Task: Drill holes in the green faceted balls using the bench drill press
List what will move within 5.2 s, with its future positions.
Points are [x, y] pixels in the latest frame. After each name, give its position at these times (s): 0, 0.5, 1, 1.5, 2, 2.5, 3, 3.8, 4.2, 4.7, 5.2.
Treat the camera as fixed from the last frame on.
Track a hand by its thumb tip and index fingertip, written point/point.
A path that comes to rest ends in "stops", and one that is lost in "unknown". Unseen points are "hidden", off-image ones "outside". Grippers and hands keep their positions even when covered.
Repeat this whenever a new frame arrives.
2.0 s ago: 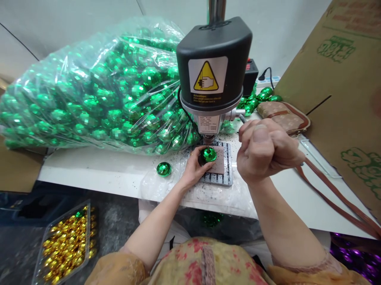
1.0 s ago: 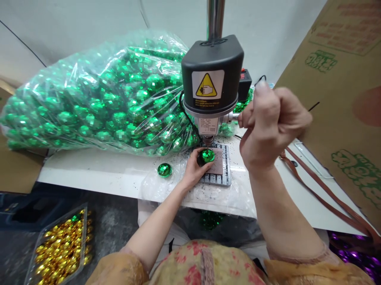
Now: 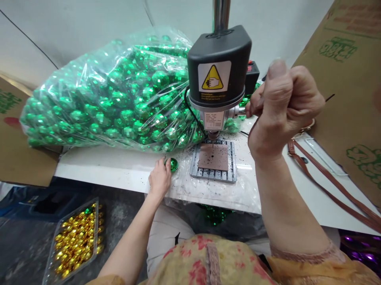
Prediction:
drill press feed lever with red knob: [247, 110] [248, 109] [251, 107] [249, 107] [246, 111] [245, 113] [244, 114] [248, 107] [253, 103] [281, 90] [285, 94]
green faceted ball: [172, 165] [201, 150] [210, 149] [213, 151] [213, 151] [213, 151] [214, 151] [208, 164] [227, 216] hidden hidden
green faceted ball: hidden hidden hidden hidden hidden hidden hidden hidden hidden [264, 126] [270, 164]
left hand: [169, 159]/[168, 156] [198, 149]/[195, 143] [212, 153]/[205, 142] [218, 157]/[212, 144] [218, 158]/[212, 144] [218, 158]/[212, 144] [218, 158]/[212, 144] [214, 172]/[205, 158] [226, 227]/[238, 225] [274, 128]/[275, 120] [272, 169]/[268, 157]
right hand: [275, 65]/[270, 110] [277, 67]/[266, 111] [275, 67]/[268, 112] [271, 63]/[273, 110] [263, 106]/[267, 138] [257, 116]/[263, 144] [254, 124]/[262, 148] [271, 51]/[275, 98] [269, 53]/[272, 100] [267, 54]/[275, 99] [271, 61]/[272, 104]

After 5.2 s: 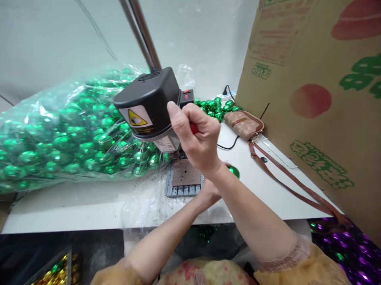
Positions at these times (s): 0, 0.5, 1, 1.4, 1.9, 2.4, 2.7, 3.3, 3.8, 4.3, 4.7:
drill press feed lever with red knob: [193, 128] [194, 131] [193, 131] [194, 131] [174, 136] [178, 138] [178, 140] [181, 141] [185, 143] [174, 140] [194, 131]
green faceted ball: [233, 173] [172, 169] [180, 167] [181, 168] [185, 169] [185, 169] [185, 170] [185, 170] [184, 170] [190, 217] [207, 233]
left hand: [236, 178]/[231, 166] [170, 168]/[164, 166] [183, 171]/[175, 159] [186, 173]/[179, 162] [190, 175]/[182, 162] [189, 175]/[182, 163] [190, 175]/[182, 162] [190, 175]/[183, 162] [190, 175]/[183, 163] [199, 227]/[192, 206] [209, 239]/[220, 239]
right hand: [169, 109]/[190, 135] [170, 108]/[189, 138] [169, 108]/[188, 139] [170, 108]/[188, 138] [170, 108]/[188, 139] [180, 139]/[199, 162] [179, 145]/[201, 164] [181, 155]/[198, 170] [183, 159]/[200, 174] [172, 108]/[191, 139] [170, 110]/[191, 137]

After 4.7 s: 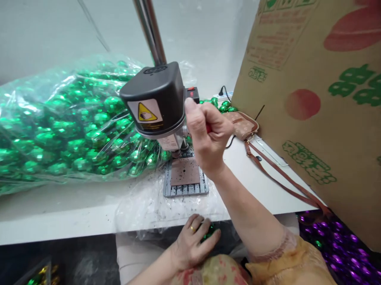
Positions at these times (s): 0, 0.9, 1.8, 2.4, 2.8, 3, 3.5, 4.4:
drill press feed lever with red knob: [208, 127] [187, 136] [200, 130] [207, 130] [185, 135] stops
green faceted ball: hidden hidden hidden [189, 194] [158, 182] [156, 184] [159, 182] [175, 169]
green faceted ball: hidden hidden hidden [177, 204] [158, 197] [149, 195] [145, 209] [145, 209]
green faceted ball: hidden hidden hidden [173, 185] [142, 182] [136, 184] [139, 193] [139, 193]
left hand: [211, 237]/[222, 236] [215, 124]/[209, 118] [229, 135]/[225, 126] [189, 198]/[186, 183] [161, 186]/[154, 175] [160, 187]/[151, 178] [166, 190]/[164, 179] [173, 168]/[169, 162]
right hand: [185, 104]/[204, 134] [171, 120]/[181, 141] [177, 107]/[197, 134] [183, 112]/[200, 138] [188, 110]/[200, 140] stops

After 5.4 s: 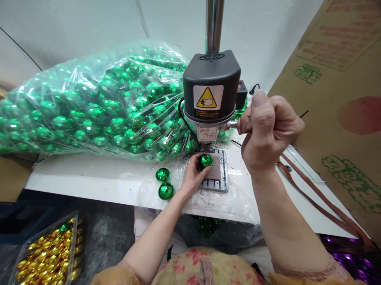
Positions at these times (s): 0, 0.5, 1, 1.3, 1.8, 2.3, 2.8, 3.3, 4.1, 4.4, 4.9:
green faceted ball: [205, 161] [206, 161] [206, 161] [207, 161] [207, 161] [204, 169] [201, 230] hidden hidden hidden hidden
green faceted ball: [166, 191] [166, 191] [166, 191] [166, 191] [166, 191] [166, 191] [166, 191] [174, 187] [200, 161] [205, 160] [206, 161]
left hand: [211, 167]/[204, 154] [212, 166]/[205, 154] [211, 166]/[205, 154] [212, 166]/[205, 155] [212, 166]/[205, 154] [211, 173]/[203, 163] [203, 240]/[208, 235] [176, 194]/[171, 179] [205, 165]/[201, 154] [208, 165]/[204, 153] [211, 166]/[205, 154]
right hand: [256, 95]/[255, 131] [250, 128]/[257, 155] [245, 137]/[255, 159] [243, 142]/[252, 162] [238, 149]/[248, 165] [258, 92]/[261, 126] [265, 98]/[256, 128] [263, 100]/[255, 129] [262, 98]/[257, 131] [261, 90]/[259, 129] [256, 108]/[257, 143]

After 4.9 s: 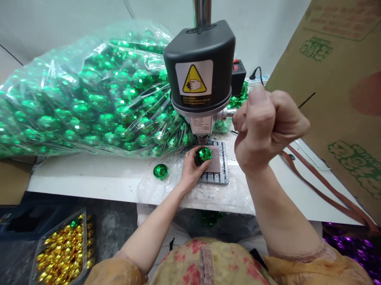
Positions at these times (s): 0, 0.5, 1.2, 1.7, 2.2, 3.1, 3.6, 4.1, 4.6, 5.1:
green faceted ball: [204, 154] [204, 154] [204, 155] [204, 154] [211, 219] hidden hidden hidden hidden hidden
green faceted ball: [160, 171] [160, 171] [160, 171] [160, 171] [160, 171] [195, 155] [201, 151] [203, 154] stops
left hand: [209, 159]/[203, 147] [210, 160]/[203, 147] [209, 159]/[203, 147] [210, 158]/[203, 147] [216, 237]/[219, 224] [195, 155]/[189, 145] [205, 155]/[197, 143] [207, 160]/[202, 147] [209, 161]/[203, 146] [210, 161]/[203, 147]
right hand: [255, 88]/[256, 132] [249, 115]/[255, 147] [239, 132]/[252, 154] [249, 114]/[253, 147] [260, 71]/[262, 118] [261, 80]/[259, 125] [261, 81]/[259, 125] [257, 81]/[257, 122] [252, 104]/[258, 141] [244, 121]/[253, 148]

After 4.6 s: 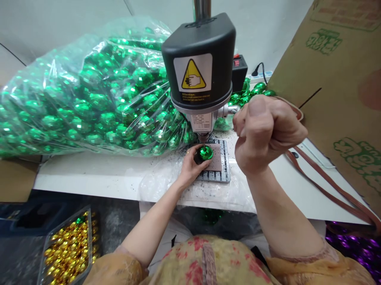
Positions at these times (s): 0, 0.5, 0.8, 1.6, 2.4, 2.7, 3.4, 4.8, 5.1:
drill press feed lever with red knob: [236, 112] [234, 115] [234, 116] [234, 110] [273, 95] [268, 94] [269, 101] [234, 110] [235, 109]
green faceted ball: hidden hidden hidden hidden hidden hidden [253, 111] [182, 167] [192, 158]
left hand: [210, 159]/[204, 145] [211, 159]/[204, 145] [211, 159]/[204, 145] [209, 158]/[201, 146] [243, 156]/[248, 150] [252, 106]/[245, 94] [259, 117]/[250, 108] [185, 172]/[176, 156] [193, 160]/[188, 148]
right hand: [253, 99]/[260, 139] [245, 118]/[254, 146] [243, 126]/[254, 151] [254, 81]/[253, 127] [254, 52]/[264, 106] [256, 50]/[259, 106] [254, 58]/[263, 108] [262, 66]/[253, 117] [263, 64]/[255, 115]

